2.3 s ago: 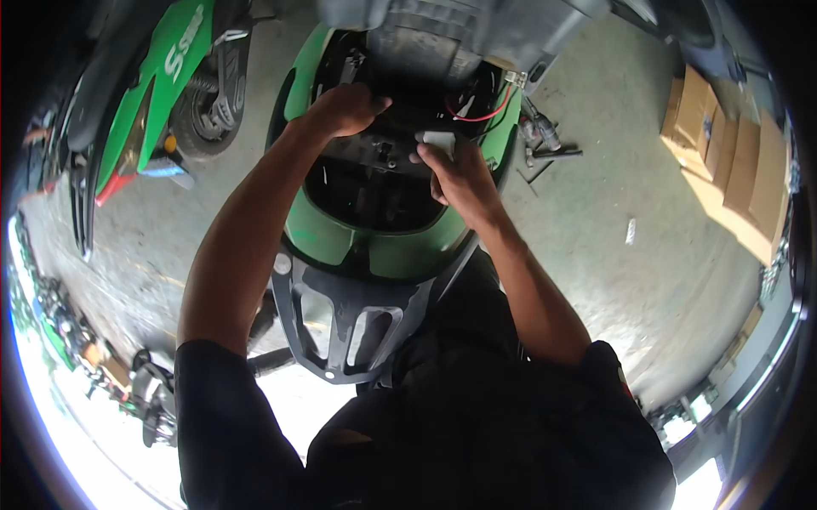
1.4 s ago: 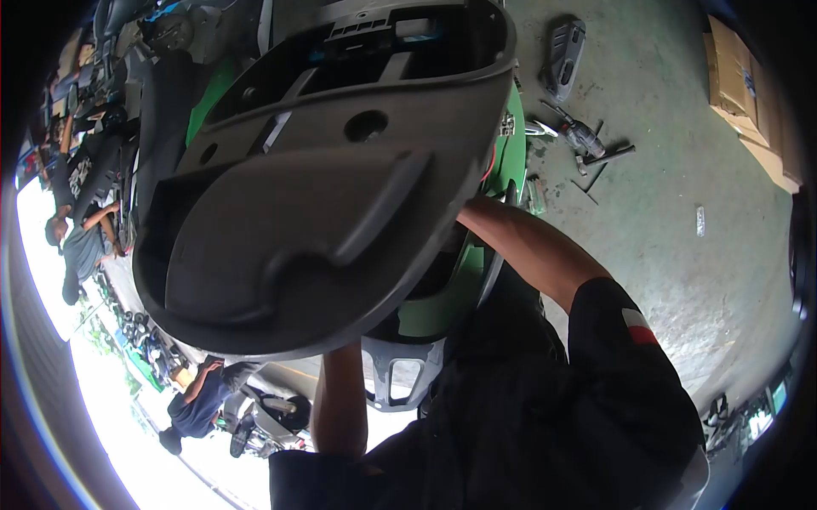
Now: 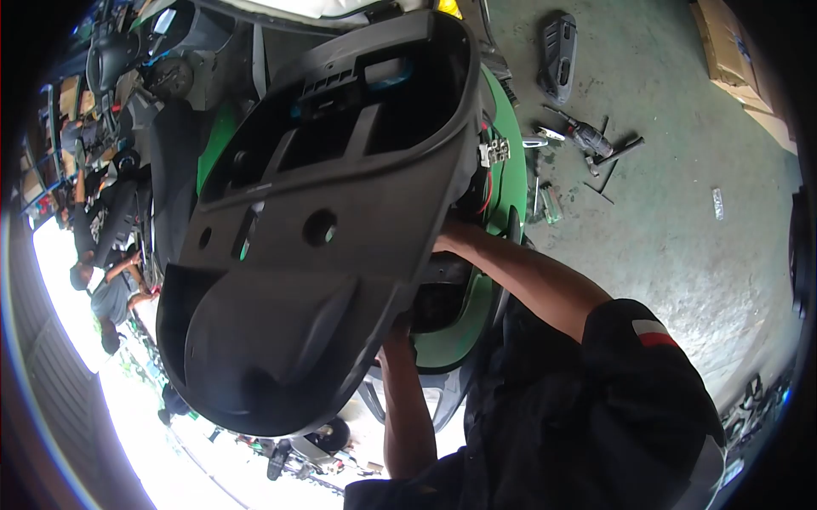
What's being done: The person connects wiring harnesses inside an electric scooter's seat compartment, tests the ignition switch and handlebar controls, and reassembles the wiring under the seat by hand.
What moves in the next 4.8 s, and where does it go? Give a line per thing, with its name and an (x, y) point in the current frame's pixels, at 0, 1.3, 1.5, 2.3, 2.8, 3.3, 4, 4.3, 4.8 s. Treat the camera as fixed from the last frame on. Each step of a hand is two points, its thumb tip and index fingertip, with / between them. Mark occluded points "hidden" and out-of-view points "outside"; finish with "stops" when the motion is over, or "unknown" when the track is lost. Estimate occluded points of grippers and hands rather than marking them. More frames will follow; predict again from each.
small grey module with black cable: hidden (422, 228) (423, 242) (588, 344) (415, 290) (410, 286) stops
white wiring harness connector: hidden (394, 225) (394, 225) (414, 251) (421, 255) (426, 256) (428, 258) (426, 255) (422, 252)
left hand: (355, 286)/(366, 264) (352, 285)/(368, 274) (359, 281)/(359, 264) (396, 255)/(401, 250) (403, 260)/(406, 257) (407, 263)/(411, 260) (410, 265)/(409, 265) (408, 264)/(409, 262) (399, 261)/(404, 257)
right hand: (410, 234)/(411, 224) (419, 241)/(421, 221) (415, 248)/(412, 226) (561, 320)/(577, 295) (416, 293)/(414, 296) (411, 286)/(407, 285) (413, 288)/(409, 282) (408, 287)/(411, 268) (402, 289)/(406, 267)

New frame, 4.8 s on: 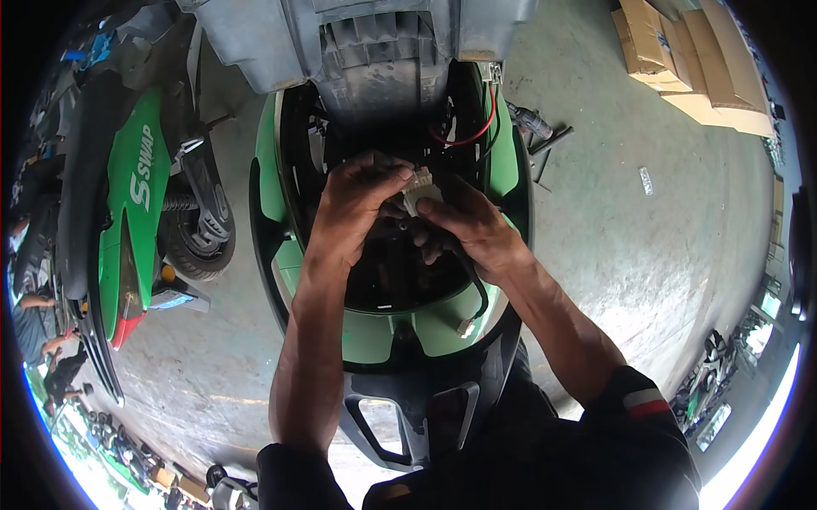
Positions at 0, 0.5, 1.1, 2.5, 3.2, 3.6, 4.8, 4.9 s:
small grey module with black cable: (424, 199) (428, 197) (439, 193) (391, 217) hidden hidden hidden hidden
white wiring harness connector: (421, 176) (427, 178) (424, 175) (406, 173) (391, 167) (397, 160) hidden hidden
left hand: (406, 168)/(408, 169) (413, 175)/(416, 174) (421, 189)/(420, 172) (380, 180)/(379, 168) (306, 287)/(314, 258) (300, 259)/(320, 226) (325, 241)/(341, 227) (330, 236)/(344, 224)
right hand: (423, 198)/(414, 181) (430, 195)/(422, 174) (446, 187)/(432, 166) (459, 291)/(456, 286) (371, 167)/(371, 172) (368, 181)/(368, 190) (357, 202)/(347, 197) (357, 200)/(349, 192)

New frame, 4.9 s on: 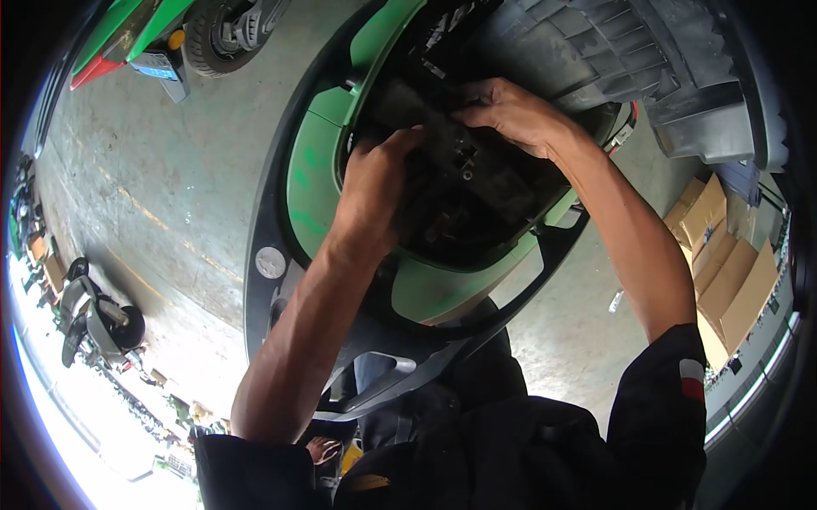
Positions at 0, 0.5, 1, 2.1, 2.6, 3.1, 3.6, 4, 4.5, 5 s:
left hand: (417, 127)/(432, 128) (413, 133)/(407, 125) (436, 167)/(426, 143) (385, 198)/(399, 167) (391, 162)/(423, 151) (400, 141)/(443, 141) (407, 148)/(482, 125) (412, 148)/(459, 124) (413, 148)/(458, 125) (405, 154)/(474, 127)
right hand: (455, 118)/(444, 103) (490, 107)/(483, 87) (461, 116)/(448, 102) (547, 244)/(553, 231) (472, 229)/(476, 215) (537, 280)/(530, 258) (557, 297)/(556, 277) (565, 298)/(563, 276) (561, 294)/(555, 276) (551, 280)/(546, 260)

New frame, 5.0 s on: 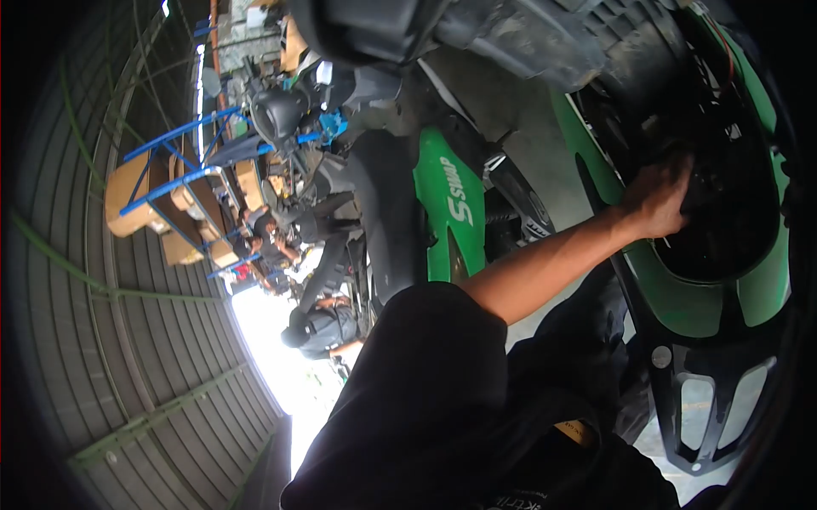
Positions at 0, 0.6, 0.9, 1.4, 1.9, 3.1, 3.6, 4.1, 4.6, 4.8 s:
left hand: (681, 217)/(684, 153) (690, 212)/(698, 169) (703, 207)/(704, 187) (703, 161)/(704, 174) (697, 163)/(701, 176) (661, 172)/(655, 170) (669, 187)/(661, 184) (648, 156)/(652, 151) (674, 163)/(678, 147) (684, 164)/(689, 151)

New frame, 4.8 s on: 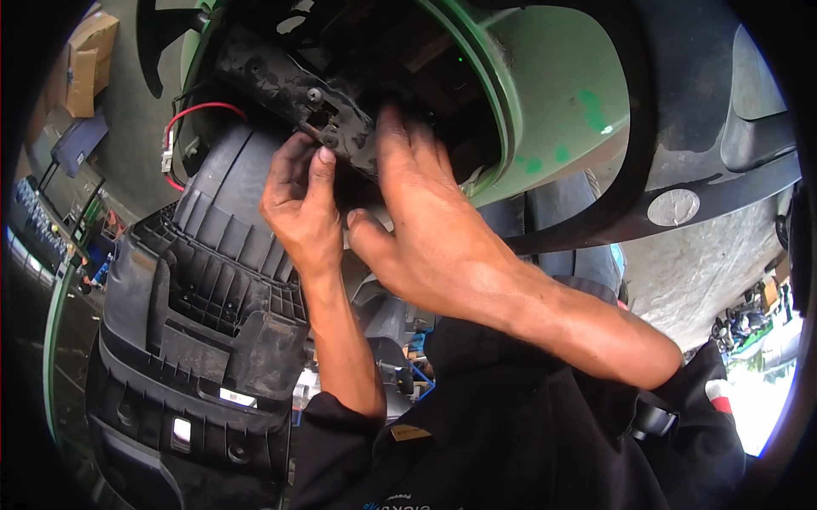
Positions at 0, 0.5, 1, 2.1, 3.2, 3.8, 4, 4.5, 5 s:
left hand: (329, 147)/(314, 133) (315, 150)/(307, 138) (310, 141)/(293, 130) (350, 165)/(356, 177) (315, 143)/(317, 140) (325, 160)/(326, 157) (318, 155)/(321, 153) (313, 148)/(322, 152) (307, 129)/(320, 143)
right hand: (366, 211)/(400, 107) (358, 182)/(383, 133) (356, 181)/(381, 121) (381, 148)/(368, 141) (365, 198)/(388, 139) (353, 195)/(382, 97) (356, 196)/(378, 95) (352, 209)/(374, 98) (367, 208)/(377, 103)

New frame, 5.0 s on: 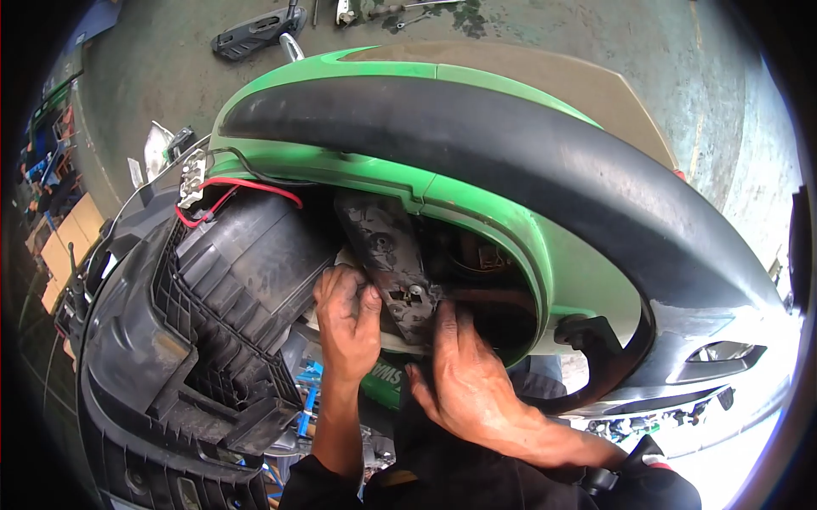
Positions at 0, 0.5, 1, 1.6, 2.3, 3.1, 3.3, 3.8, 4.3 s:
left hand: (380, 284)/(373, 284) (378, 288)/(369, 282) (381, 295)/(366, 284) (476, 337)/(460, 303) (525, 315)/(424, 239) (557, 312)/(467, 294) (561, 327)/(451, 322) (573, 318)/(459, 337) (595, 345)/(467, 355)
right hand: (415, 370)/(448, 301) (477, 392)/(465, 322) (419, 376)/(453, 316) (441, 353)/(437, 307) (465, 370)/(456, 330) (428, 365)/(423, 315) (427, 358)/(431, 310) (431, 360)/(425, 311) (423, 357)/(428, 300)

